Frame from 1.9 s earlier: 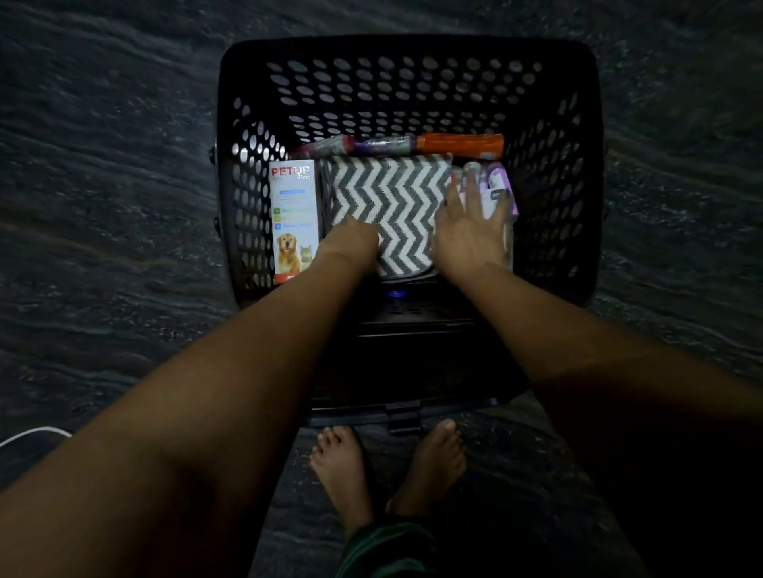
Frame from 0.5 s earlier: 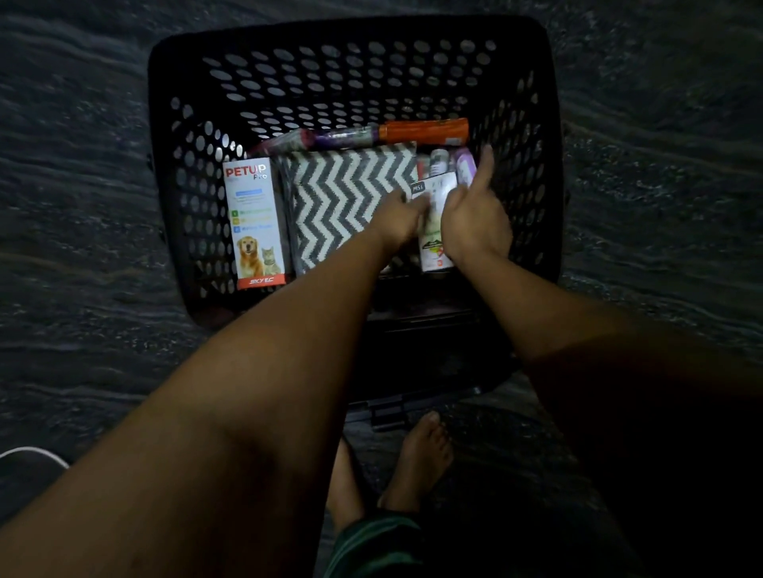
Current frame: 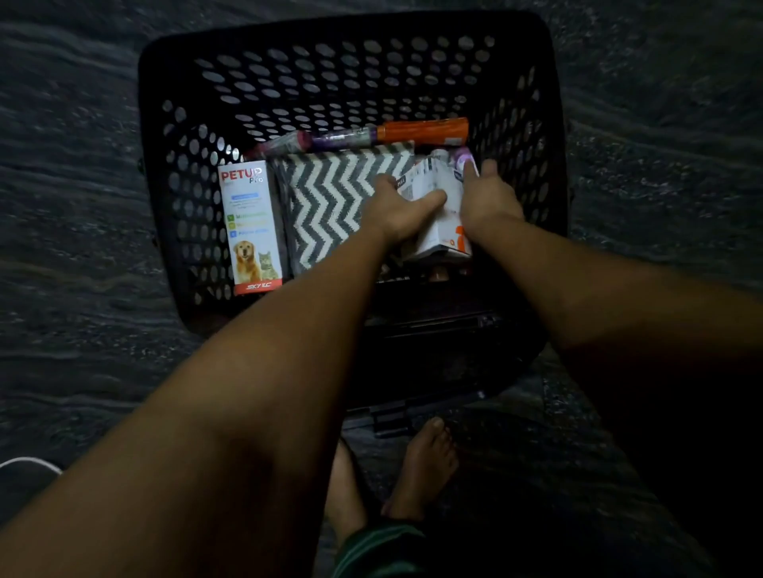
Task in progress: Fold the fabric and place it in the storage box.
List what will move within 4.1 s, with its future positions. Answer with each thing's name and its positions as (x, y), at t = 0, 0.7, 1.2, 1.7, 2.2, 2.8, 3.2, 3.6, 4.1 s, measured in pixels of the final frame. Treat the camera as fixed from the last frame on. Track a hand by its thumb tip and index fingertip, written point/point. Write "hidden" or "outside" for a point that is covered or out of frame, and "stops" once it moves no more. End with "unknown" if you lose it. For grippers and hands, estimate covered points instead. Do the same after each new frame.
small white carton: (436, 212) (439, 206) (486, 228) (479, 239) (484, 228) (488, 217) (488, 217) (488, 217) hidden
purple and white packet: (465, 161) (456, 148) (441, 133) (411, 130) (420, 126) (417, 121) (417, 121) (417, 121) hidden
left hand: (440, 192)/(395, 180) (465, 213)/(410, 175) (490, 208)/(450, 178) (468, 225)/(446, 207) (478, 226)/(449, 220) unknown
right hand: (476, 178)/(482, 162) (486, 115)/(488, 105) (484, 126)/(476, 116) (475, 99)/(462, 86) (494, 125)/(476, 111) unknown

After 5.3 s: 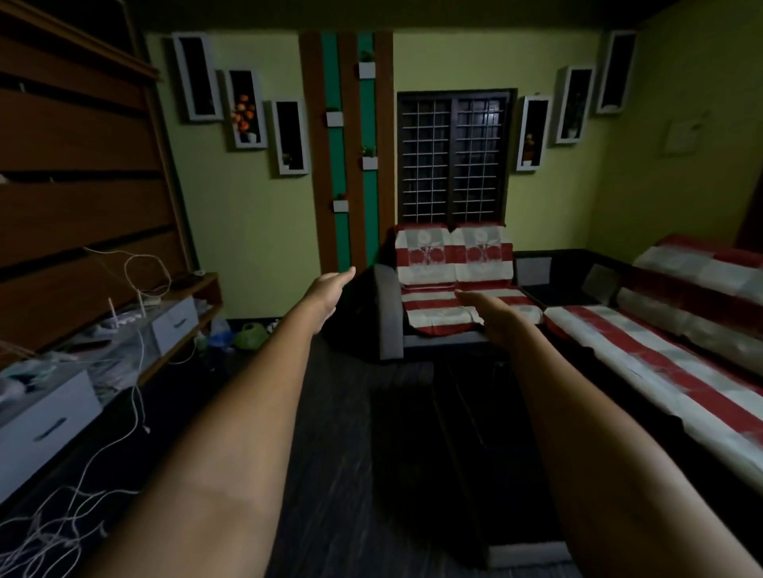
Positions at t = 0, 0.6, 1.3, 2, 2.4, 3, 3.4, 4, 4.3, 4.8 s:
yellow chevron cloth: (503, 362) (503, 362) (503, 362) (503, 362) (503, 362) (503, 362) (503, 362) (505, 369) (512, 356) (537, 301)
left hand: (357, 267)/(347, 274) (360, 229)/(355, 236) (402, 199)/(403, 205) (455, 192)/(457, 195) (487, 195)/(490, 199) (528, 254)/(529, 257) (522, 326)/(523, 329) (498, 369)/(502, 372) (508, 357)/(508, 359) (542, 295)/(547, 298)
right hand: (452, 292)/(461, 297) (407, 241)/(417, 248) (435, 214)/(442, 221) (478, 205)/(481, 212) (511, 211)/(519, 217) (535, 269)/(538, 275) (521, 338)/(528, 340) (503, 373)/(506, 376) (513, 358)/(514, 360) (544, 292)/(544, 296)

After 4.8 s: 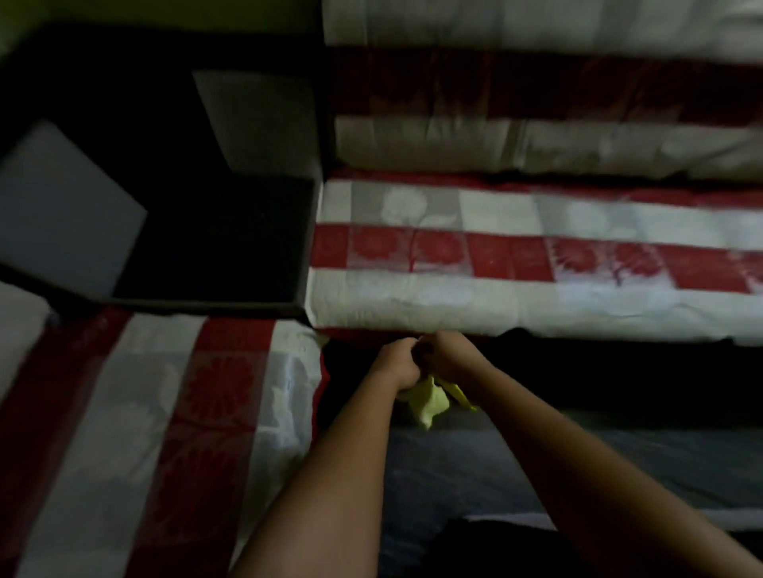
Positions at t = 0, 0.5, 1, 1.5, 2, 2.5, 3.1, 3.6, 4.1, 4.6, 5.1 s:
yellow chevron cloth: (429, 399) outside hidden hidden hidden hidden hidden hidden hidden hidden hidden
left hand: (420, 370)/(422, 353) (686, 271)/(717, 289) outside unknown
right hand: (413, 354)/(419, 359) outside unknown

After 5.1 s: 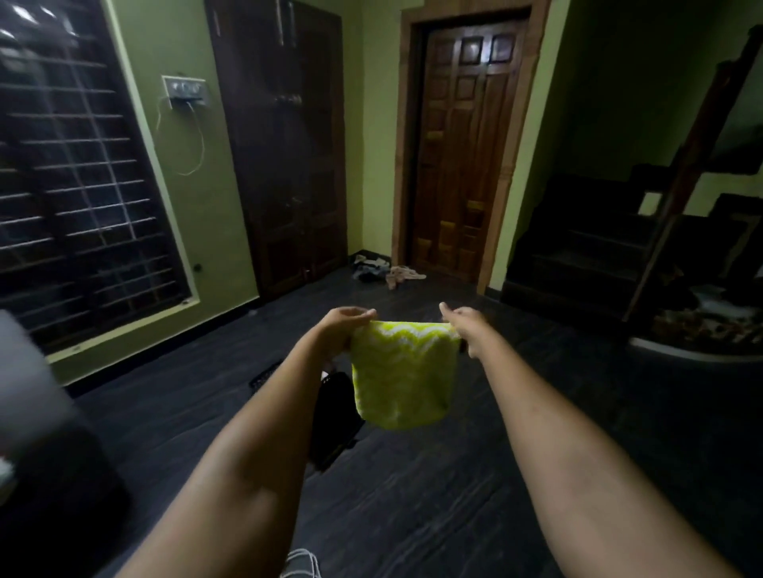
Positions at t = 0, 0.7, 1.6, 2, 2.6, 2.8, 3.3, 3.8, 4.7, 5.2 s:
yellow chevron cloth: (403, 372) (392, 290) (310, 237) (296, 232) (301, 231) (292, 229) (279, 220) (273, 221) (273, 234) (278, 230)
left hand: (381, 315)/(377, 319) (384, 264)/(376, 260) (313, 216)/(309, 209) (292, 211)/(295, 201) (294, 210)/(295, 207) (287, 206)/(285, 201) (277, 199)/(276, 193) (263, 195)/(259, 188) (246, 216)/(241, 218) (256, 206)/(253, 205)
right hand: (437, 306)/(440, 318) (376, 254)/(379, 253) (328, 219)/(327, 222) (324, 230)/(323, 223) (309, 226)/(306, 227) (306, 226)/(304, 233) (298, 223)/(294, 223) (284, 215)/(288, 212) (283, 219)/(279, 216) (297, 228)/(273, 198)

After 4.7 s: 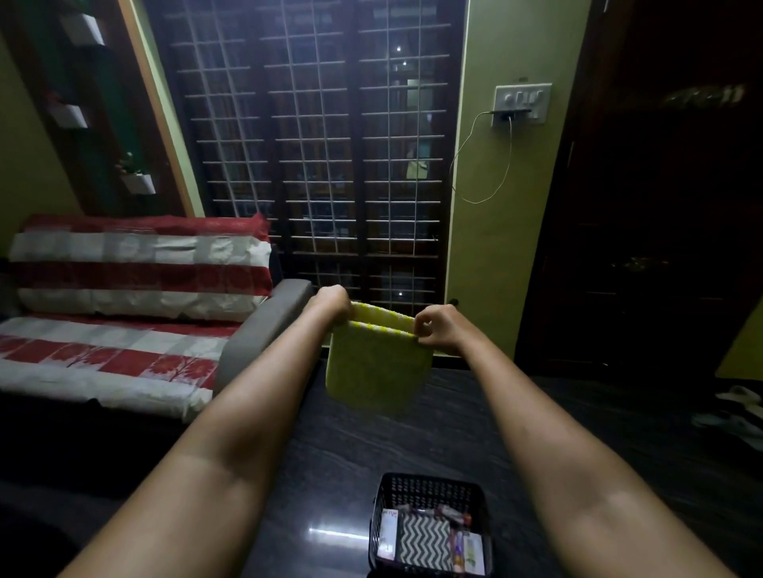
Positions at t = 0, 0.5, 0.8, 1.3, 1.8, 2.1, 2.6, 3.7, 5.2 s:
yellow chevron cloth: (378, 361) (386, 359) (394, 349) (424, 389) (447, 368) (445, 373) (437, 359) (435, 364) (429, 508)
left hand: (346, 316)/(346, 314) (372, 304)/(374, 300) (376, 283)/(371, 279) (434, 350)/(430, 342) (425, 328)/(430, 324) (435, 330)/(437, 324) (442, 309)/(432, 302) (436, 308)/(425, 294) (401, 489)/(400, 486)
right hand: (419, 339)/(412, 333) (425, 370)/(423, 296) (420, 349)/(418, 344) (429, 320)/(436, 334) (437, 321)/(439, 312) (447, 323)/(450, 318) (453, 299)/(463, 298) (444, 310)/(443, 311) (456, 490)/(452, 490)

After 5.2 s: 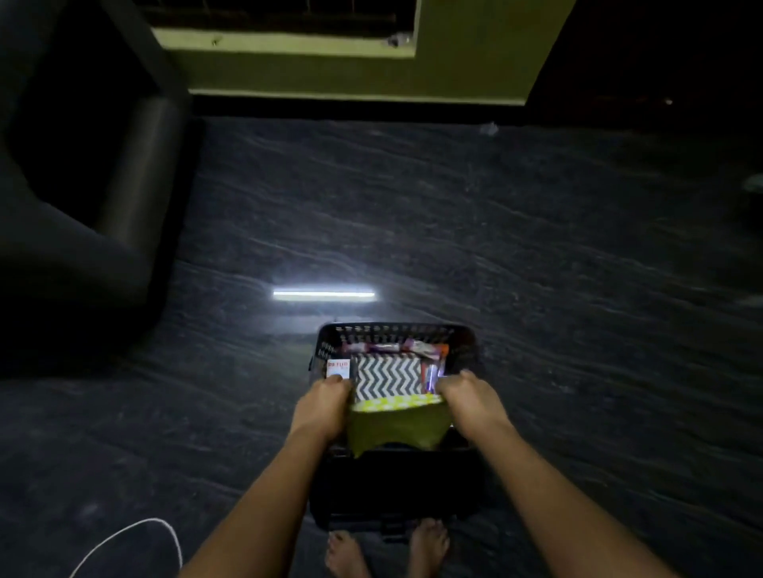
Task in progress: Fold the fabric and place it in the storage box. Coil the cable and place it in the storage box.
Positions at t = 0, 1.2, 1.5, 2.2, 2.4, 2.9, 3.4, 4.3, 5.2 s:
yellow chevron cloth: (399, 423) (387, 384) (388, 393) (388, 393) (388, 393) hidden hidden hidden hidden
white cable with plugs: (137, 524) (137, 524) (137, 524) (137, 524) (137, 524) (137, 524) (137, 524) (137, 524) outside
left hand: (347, 405)/(346, 395) (370, 419)/(363, 413) (348, 365)/(351, 377) unknown
right hand: (451, 396)/(441, 387) (408, 416)/(408, 411) (402, 389)/(415, 379) unknown

